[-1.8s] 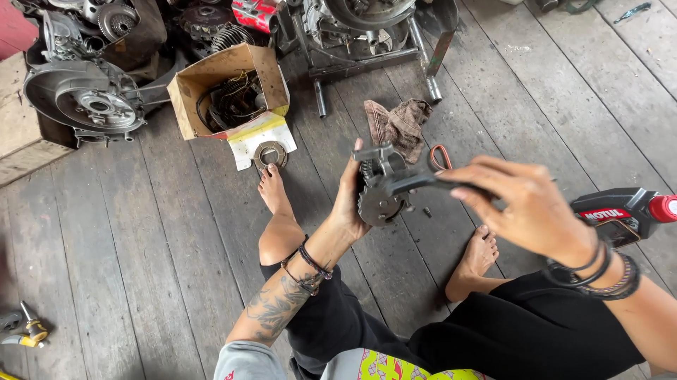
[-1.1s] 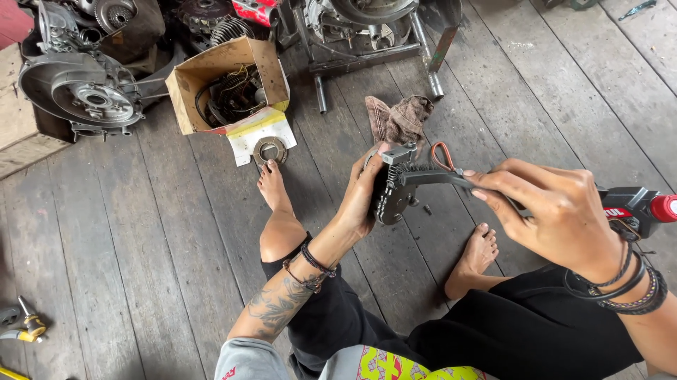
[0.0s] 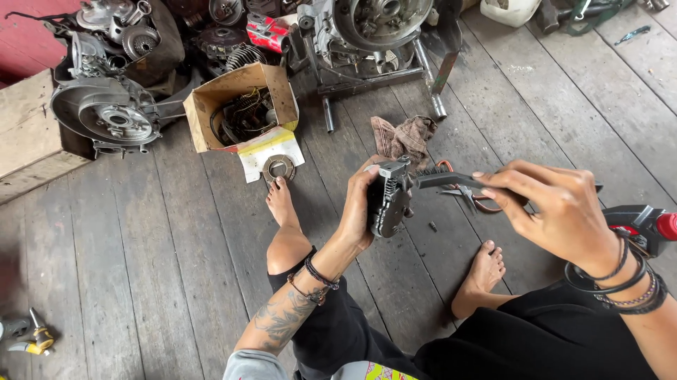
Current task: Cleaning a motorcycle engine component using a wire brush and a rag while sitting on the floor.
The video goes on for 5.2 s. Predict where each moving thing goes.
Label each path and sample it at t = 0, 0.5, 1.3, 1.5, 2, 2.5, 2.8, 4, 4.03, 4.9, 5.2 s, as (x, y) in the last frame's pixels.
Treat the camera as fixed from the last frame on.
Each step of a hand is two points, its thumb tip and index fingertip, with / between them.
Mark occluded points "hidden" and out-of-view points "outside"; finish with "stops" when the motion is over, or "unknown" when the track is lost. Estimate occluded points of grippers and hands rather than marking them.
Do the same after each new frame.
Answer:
grey metal gear selector assembly: (389, 198) (382, 194) (380, 185) (388, 161) (404, 163) (393, 199) (390, 193) (383, 189) (385, 189) (368, 180) (371, 174)
black wire brush: (463, 180) (450, 190) (438, 205) (447, 194) (465, 190) (479, 195) (453, 193) (453, 193) (457, 190) (441, 201) (449, 196)
left hand: (379, 165)/(399, 168) (368, 164)/(389, 165) (365, 161)/(379, 155) (372, 139)/(388, 131) (394, 124)/(422, 141) (377, 162)/(400, 172) (374, 154)/(411, 157) (364, 150)/(404, 151) (368, 153)/(407, 156) (342, 156)/(377, 156) (331, 146)/(380, 144)
right hand: (484, 191)/(479, 180) (468, 211)/(466, 193) (447, 222)/(442, 206) (456, 210)/(453, 190) (475, 207)/(471, 191) (495, 211)/(494, 198) (464, 203)/(459, 196) (463, 195)/(459, 198) (466, 193)/(463, 195) (449, 209)/(447, 210) (461, 209)/(459, 195)

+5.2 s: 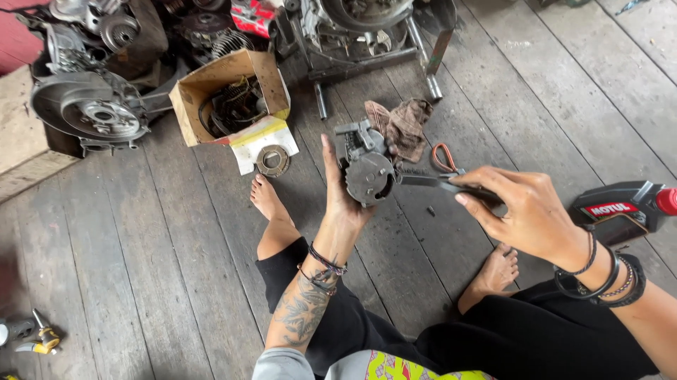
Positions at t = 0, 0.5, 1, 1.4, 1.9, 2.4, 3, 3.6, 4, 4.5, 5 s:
black wire brush: (446, 185) (448, 203) (448, 192) (438, 200) (442, 181) (441, 188) (427, 204) (437, 208) (435, 202) (428, 200) (440, 181)
left hand: (323, 137)/(375, 133) (342, 139)/(372, 139) (360, 155)/(360, 136) (357, 153)/(355, 135) (357, 140)/(360, 132) (345, 140)/(368, 134) (356, 143)/(358, 142) (355, 143)/(360, 142) (346, 140)/(346, 140) (340, 139)/(365, 133) (349, 143)/(365, 134)
right hand: (459, 199)/(457, 183) (467, 213)/(462, 204) (458, 207)/(459, 197) (451, 208)/(448, 198) (451, 191)/(453, 187) (447, 206)/(449, 190) (430, 213)/(429, 219) (435, 214)/(433, 223) (430, 209)/(426, 218) (427, 207)/(428, 207) (451, 193)/(457, 186)

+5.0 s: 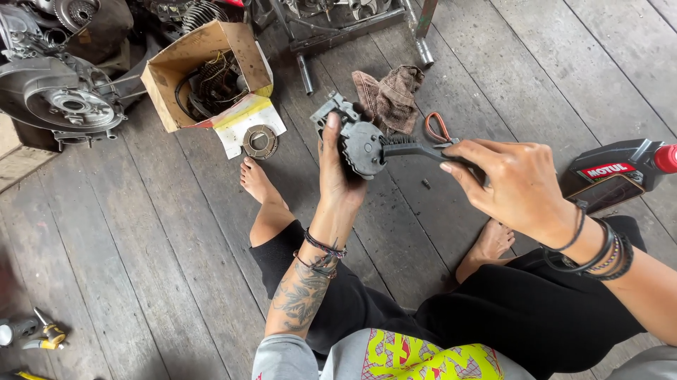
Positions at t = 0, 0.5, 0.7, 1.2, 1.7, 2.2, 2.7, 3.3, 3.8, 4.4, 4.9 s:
grey metal gear selector assembly: (357, 138) (358, 142) (360, 138) (356, 143) (352, 149) (345, 159) (344, 159) (368, 148) (374, 165) (358, 150) (376, 133)
black wire brush: (434, 152) (439, 158) (448, 149) (441, 165) (430, 173) (432, 175) (432, 180) (451, 161) (457, 151) (478, 156) (484, 120)
left hand: (334, 117)/(350, 107) (369, 122)/(359, 113) (361, 120)/(355, 112) (340, 117)/(351, 111) (331, 127)/(352, 105) (337, 162)/(344, 122) (337, 162)/(341, 125) (327, 118)/(376, 103) (335, 115)/(389, 107) (321, 116)/(368, 102) (345, 116)/(375, 112)
right hand: (445, 165)/(451, 157) (450, 171)/(452, 160) (459, 163)/(461, 160) (449, 177)/(453, 171) (445, 189)/(445, 179) (444, 194)/(445, 184) (445, 199)/(446, 191) (463, 178)/(452, 163) (464, 169)/(461, 151) (479, 170)/(478, 150) (488, 136)/(482, 123)

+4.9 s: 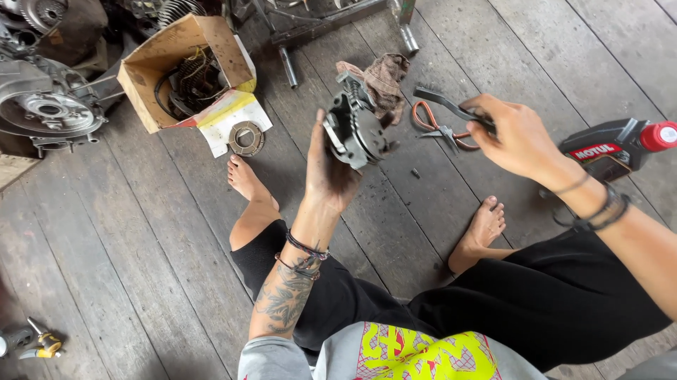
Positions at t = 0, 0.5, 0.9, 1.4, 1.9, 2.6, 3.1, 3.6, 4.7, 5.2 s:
grey metal gear selector assembly: (354, 127) (317, 144) (331, 155) (318, 157) (320, 149) (310, 124) (287, 136) (289, 138) (292, 140) (302, 144)
black wire brush: (459, 110) (448, 135) (442, 160) (445, 169) stops
dirty brown rag: (381, 84) (381, 84) (381, 84) (376, 80) (377, 55) (392, 130) (381, 139) (358, 160) (271, 177) (269, 177)
left hand: (321, 111)/(354, 105) (293, 127)/(331, 125) (312, 134)/(343, 138) (296, 139)/(330, 137) (297, 135)/(313, 120) (291, 105)/(309, 90) (248, 117)/(269, 102) (268, 118)/(292, 112) (256, 124)/(297, 113) (270, 119)/(316, 113)
right hand: (470, 125)/(464, 112) (458, 154)/(454, 144) (442, 171)/(446, 160) (396, 112)/(387, 105) (396, 17)/(408, 19) (350, 144)/(348, 144) (343, 163)/(342, 160) (326, 183)/(340, 134) (344, 173)/(349, 133) (329, 183)/(344, 121)

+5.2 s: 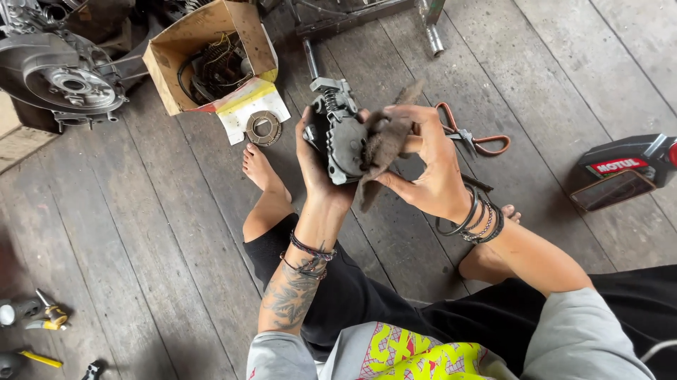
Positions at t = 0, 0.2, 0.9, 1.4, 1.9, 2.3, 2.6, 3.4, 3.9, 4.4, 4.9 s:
grey metal gear selector assembly: (337, 133) (335, 132) (333, 145) (333, 149) (346, 151) (320, 139) (322, 140) (334, 135) (336, 141) (333, 146) (352, 155)
black wire brush: (476, 183) (476, 183) (476, 183) (476, 183) (476, 183) (476, 183) (476, 183) (476, 183) (476, 183) (476, 183) (451, 162)
dirty brown rag: (385, 144) (385, 149) (393, 149) (367, 189) (378, 189) (360, 179) (374, 173) (376, 161) (401, 92) (414, 54) (417, 71)
left hand: (308, 106)/(354, 103) (310, 110)/(348, 105) (290, 118)/(338, 96) (288, 130)/(324, 104) (302, 123)/(341, 107) (267, 124)/(311, 103) (282, 128)/(306, 108) (307, 106)/(339, 102) (306, 113)/(342, 107) (303, 123)/(338, 110) (319, 130)/(362, 119)
right hand: (367, 173)/(390, 111) (383, 172)/(394, 112) (412, 141)/(414, 111) (366, 155)/(366, 158) (383, 166)/(385, 170) (354, 179)/(363, 162) (387, 167)/(383, 156) (370, 168)/(365, 158) unknown

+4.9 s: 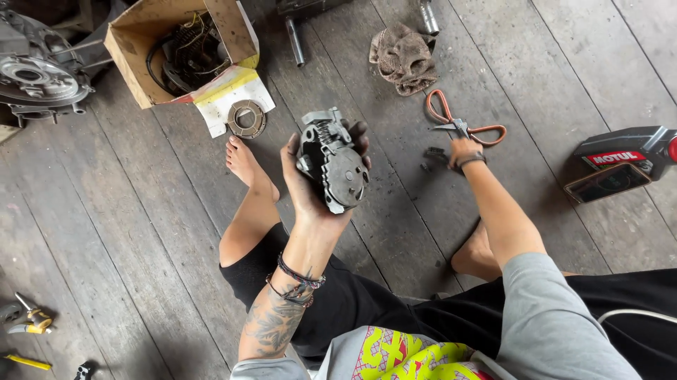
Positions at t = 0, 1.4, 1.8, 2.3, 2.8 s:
grey metal gear selector assembly: (334, 161) (382, 170) (406, 143) (431, 127) (446, 141)
black wire brush: (442, 157) (502, 179) (562, 135) (642, 76) (570, 96)
left hand: (297, 135)/(345, 121) (409, 198)/(395, 129) (430, 170)/(418, 115) (448, 146)/(435, 115) (461, 168)/(452, 126)
right hand: (452, 164)/(455, 152) (479, 168)/(484, 166) (491, 149)/(485, 140) (577, 115)/(557, 126) (527, 134)/(526, 142)

